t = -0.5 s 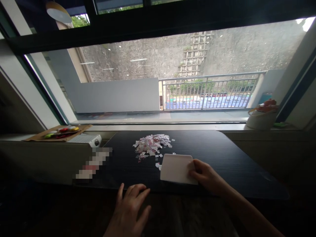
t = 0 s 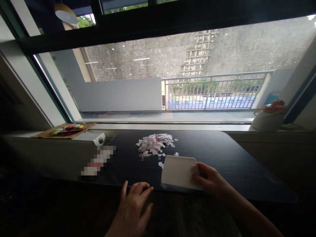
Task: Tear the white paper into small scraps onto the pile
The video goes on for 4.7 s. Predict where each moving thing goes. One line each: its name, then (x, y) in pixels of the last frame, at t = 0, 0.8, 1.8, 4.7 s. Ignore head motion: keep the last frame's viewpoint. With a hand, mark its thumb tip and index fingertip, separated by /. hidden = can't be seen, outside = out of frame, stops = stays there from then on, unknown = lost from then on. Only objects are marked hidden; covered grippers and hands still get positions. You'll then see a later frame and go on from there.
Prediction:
white plastic scraper: (180, 172) (178, 159) (191, 150) (219, 180)
right hand: (193, 177)/(191, 174) (190, 164)/(190, 164) (203, 153)/(201, 153) (235, 186)/(230, 181)

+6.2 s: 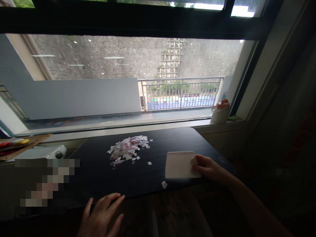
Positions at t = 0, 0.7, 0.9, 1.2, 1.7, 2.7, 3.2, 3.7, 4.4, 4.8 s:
white plastic scraper: (181, 165) (175, 157) (162, 151) (176, 162) (179, 168) (152, 147) (147, 156) (141, 166) (140, 171) (140, 171)
left hand: (117, 214)/(125, 198) (117, 214)/(125, 198) (116, 214)/(125, 198) (119, 214)/(127, 198) (115, 215)/(124, 198) (111, 179)/(115, 175) (102, 169)/(105, 166) stops
right hand: (192, 168)/(190, 164) (185, 161)/(185, 158) (171, 154)/(171, 152) (186, 162)/(187, 161) (189, 170)/(188, 168) (158, 149)/(159, 148) (155, 155)/(155, 156) (151, 165)/(151, 165) (150, 169)/(150, 169) (150, 169)/(150, 169)

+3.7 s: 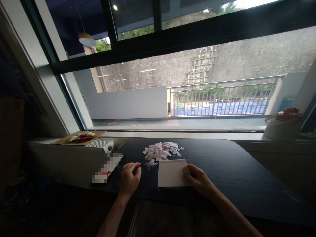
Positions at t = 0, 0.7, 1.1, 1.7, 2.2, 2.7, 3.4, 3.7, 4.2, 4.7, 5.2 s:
white plastic scraper: (173, 173) (173, 178) (173, 178) (173, 181) (174, 190) (166, 200) (186, 160) (174, 154) (177, 153) (179, 154) (185, 156)
right hand: (184, 174)/(184, 175) (184, 179)/(183, 179) (183, 179)/(182, 179) (183, 181)/(180, 180) (186, 190)/(183, 192) (180, 200)/(175, 204) (196, 161)/(192, 161) (186, 155)/(180, 155) (186, 154)/(182, 154) (187, 154)/(183, 155) (192, 155)/(194, 162)

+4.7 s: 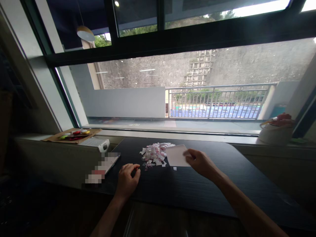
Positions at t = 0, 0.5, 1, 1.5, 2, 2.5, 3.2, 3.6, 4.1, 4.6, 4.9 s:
white plastic scraper: (178, 156) (183, 158) (191, 157) (207, 159) (194, 159) (218, 169) (242, 193) (238, 193) (233, 199) (234, 198) (195, 151)
left hand: (138, 169)/(140, 167) (139, 169)/(140, 167) (139, 169)/(140, 167) (139, 170)/(140, 168) (139, 170)/(140, 168) (139, 170)/(140, 168) (144, 181)/(142, 175) (144, 180)/(142, 175) (144, 180)/(142, 175) (144, 181)/(142, 175) (144, 179)/(145, 176)
right hand: (185, 156)/(181, 157) (190, 157)/(193, 164) (198, 156)/(201, 162) (215, 160)/(211, 161) (204, 161)/(200, 160) (230, 170)/(224, 169) (259, 200)/(256, 203) (254, 200)/(252, 203) (251, 206)/(247, 209) (252, 206)/(245, 205) (202, 155)/(199, 155)

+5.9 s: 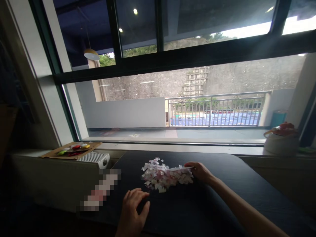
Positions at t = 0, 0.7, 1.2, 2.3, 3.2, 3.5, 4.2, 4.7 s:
white plastic scraper: (181, 169) (206, 180) (219, 187) (218, 191) (212, 205) (215, 220) (213, 230) (206, 198)
left hand: (148, 202)/(150, 197) (146, 194)/(145, 190) stops
right hand: (191, 168)/(183, 168) (220, 186)/(215, 183) (236, 193)/(230, 185) (236, 194)/(229, 188) (231, 213)/(225, 204) (237, 232)/(231, 222) outside/(231, 234) (223, 209)/(219, 201)

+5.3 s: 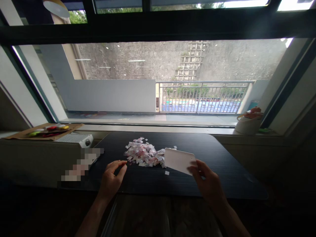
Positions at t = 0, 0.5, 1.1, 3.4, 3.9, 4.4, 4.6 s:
white plastic scraper: (180, 161) (186, 169) (195, 173) (205, 182) (196, 172) (197, 182) (203, 169)
right hand: (190, 168)/(189, 164) (199, 173)/(198, 170) (207, 173)/(205, 171) (220, 186)/(220, 184) (208, 176)/(207, 174) (211, 185)/(211, 184) (215, 174)/(216, 174)

